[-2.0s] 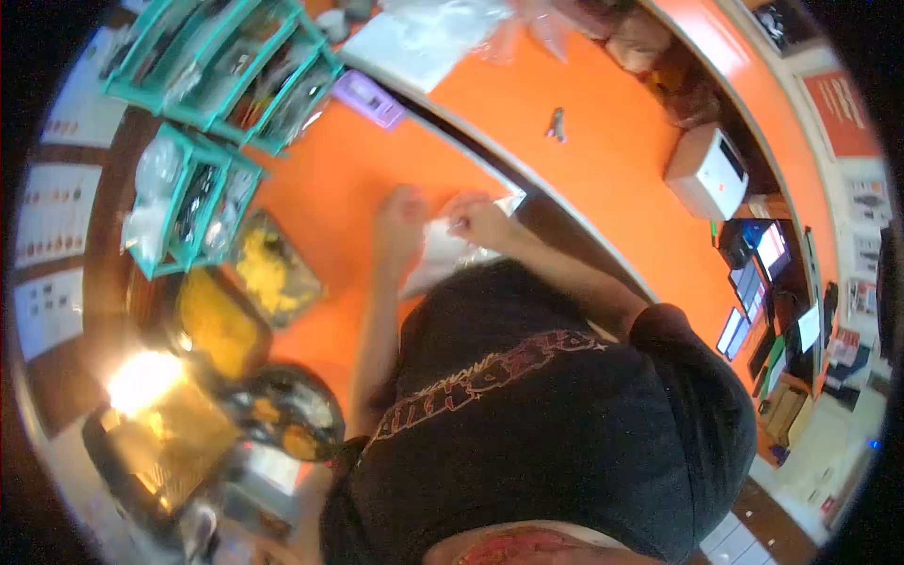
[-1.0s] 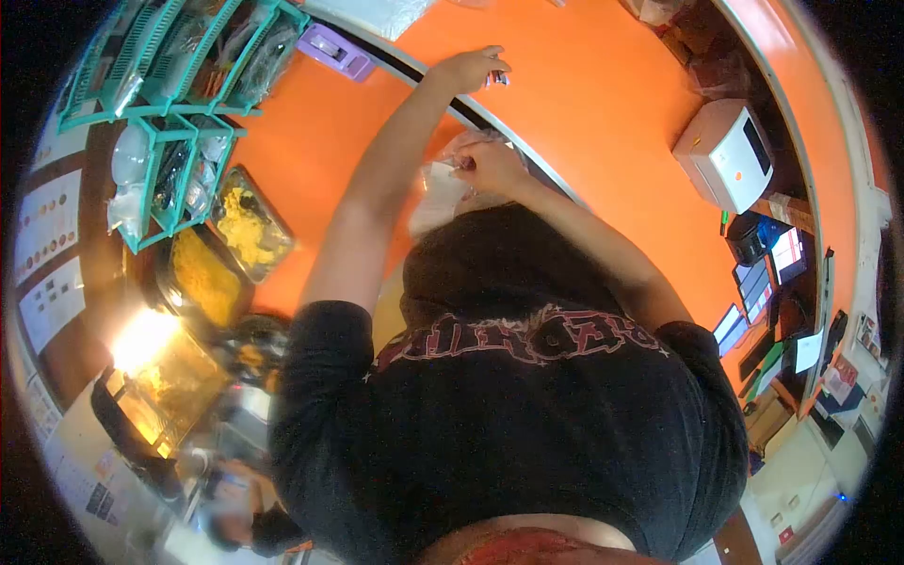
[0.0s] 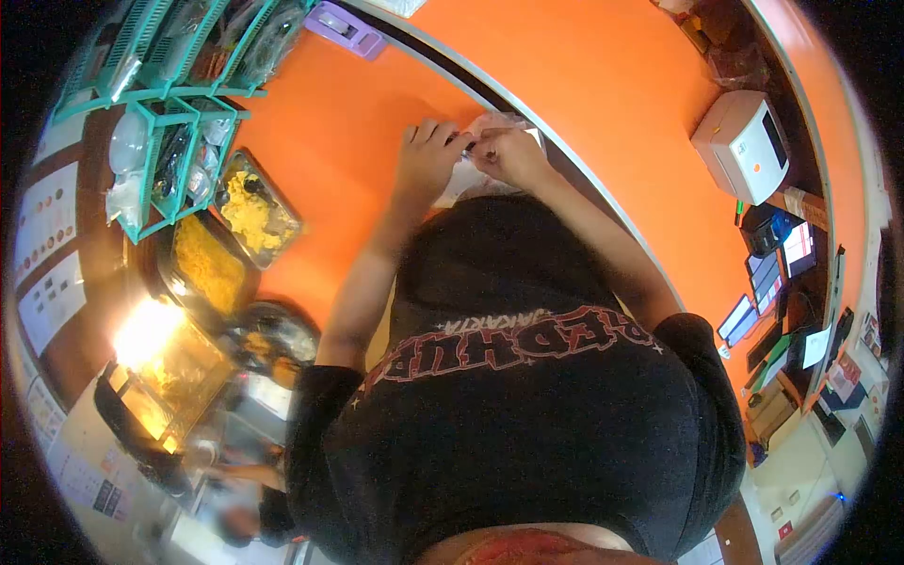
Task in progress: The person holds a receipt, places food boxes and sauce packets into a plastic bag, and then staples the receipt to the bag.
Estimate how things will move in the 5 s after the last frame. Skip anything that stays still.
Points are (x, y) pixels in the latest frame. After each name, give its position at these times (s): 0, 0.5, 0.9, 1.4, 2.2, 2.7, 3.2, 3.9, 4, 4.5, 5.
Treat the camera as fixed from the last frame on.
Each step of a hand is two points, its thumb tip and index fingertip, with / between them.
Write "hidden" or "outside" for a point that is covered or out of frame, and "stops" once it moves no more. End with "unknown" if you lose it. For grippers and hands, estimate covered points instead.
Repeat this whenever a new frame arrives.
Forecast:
small metal stapler: (463, 147) (466, 151) (450, 154) (434, 147) (471, 156) (454, 141) (466, 146) (404, 139) (391, 161) (383, 181) (383, 181)
white printed receipt: (460, 179) (464, 180) (462, 177) (450, 179) (464, 185) (456, 176) (459, 179) (452, 170) (450, 171) (490, 121) (578, 97)
clear plastic bag with food boxes: (500, 150) (499, 150) (497, 153) (497, 154) (500, 153) (500, 151) (501, 151) (495, 151) (494, 149) (545, 117) (637, 69)
left hand: (459, 153)/(468, 137) (463, 156)/(470, 142) (448, 165)/(446, 147) (434, 156)/(431, 138) (464, 156)/(477, 143) (445, 153)/(448, 135) (452, 145)/(456, 136) (413, 151)/(410, 139) (395, 159)/(388, 152) (455, 163)/(448, 149) (542, 137)/(540, 128)
right hand: (482, 162)/(479, 159) (484, 156)/(483, 147) (480, 160)/(477, 148) (477, 163)/(478, 152) (488, 160)/(489, 153) (478, 158)/(482, 154) (478, 160)/(481, 155) (480, 164)/(491, 145) (492, 167)/(501, 149) (588, 85)/(594, 95) (675, 77)/(694, 81)

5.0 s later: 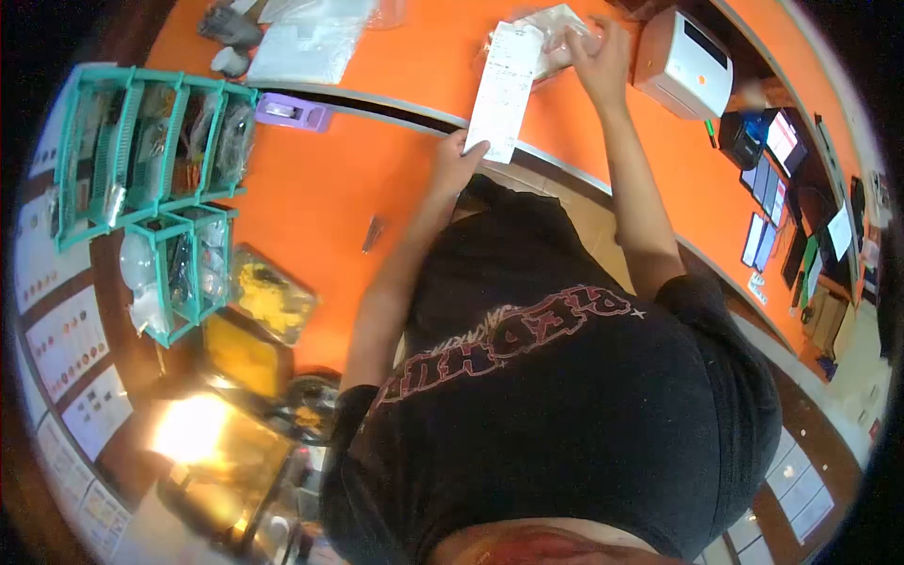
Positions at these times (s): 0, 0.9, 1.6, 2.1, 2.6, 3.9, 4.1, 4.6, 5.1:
left hand: (486, 142)/(483, 135) (494, 144)/(497, 139) (495, 149)/(497, 146) stops
right hand: (570, 31)/(591, 25) (604, 128)/(611, 127) stops

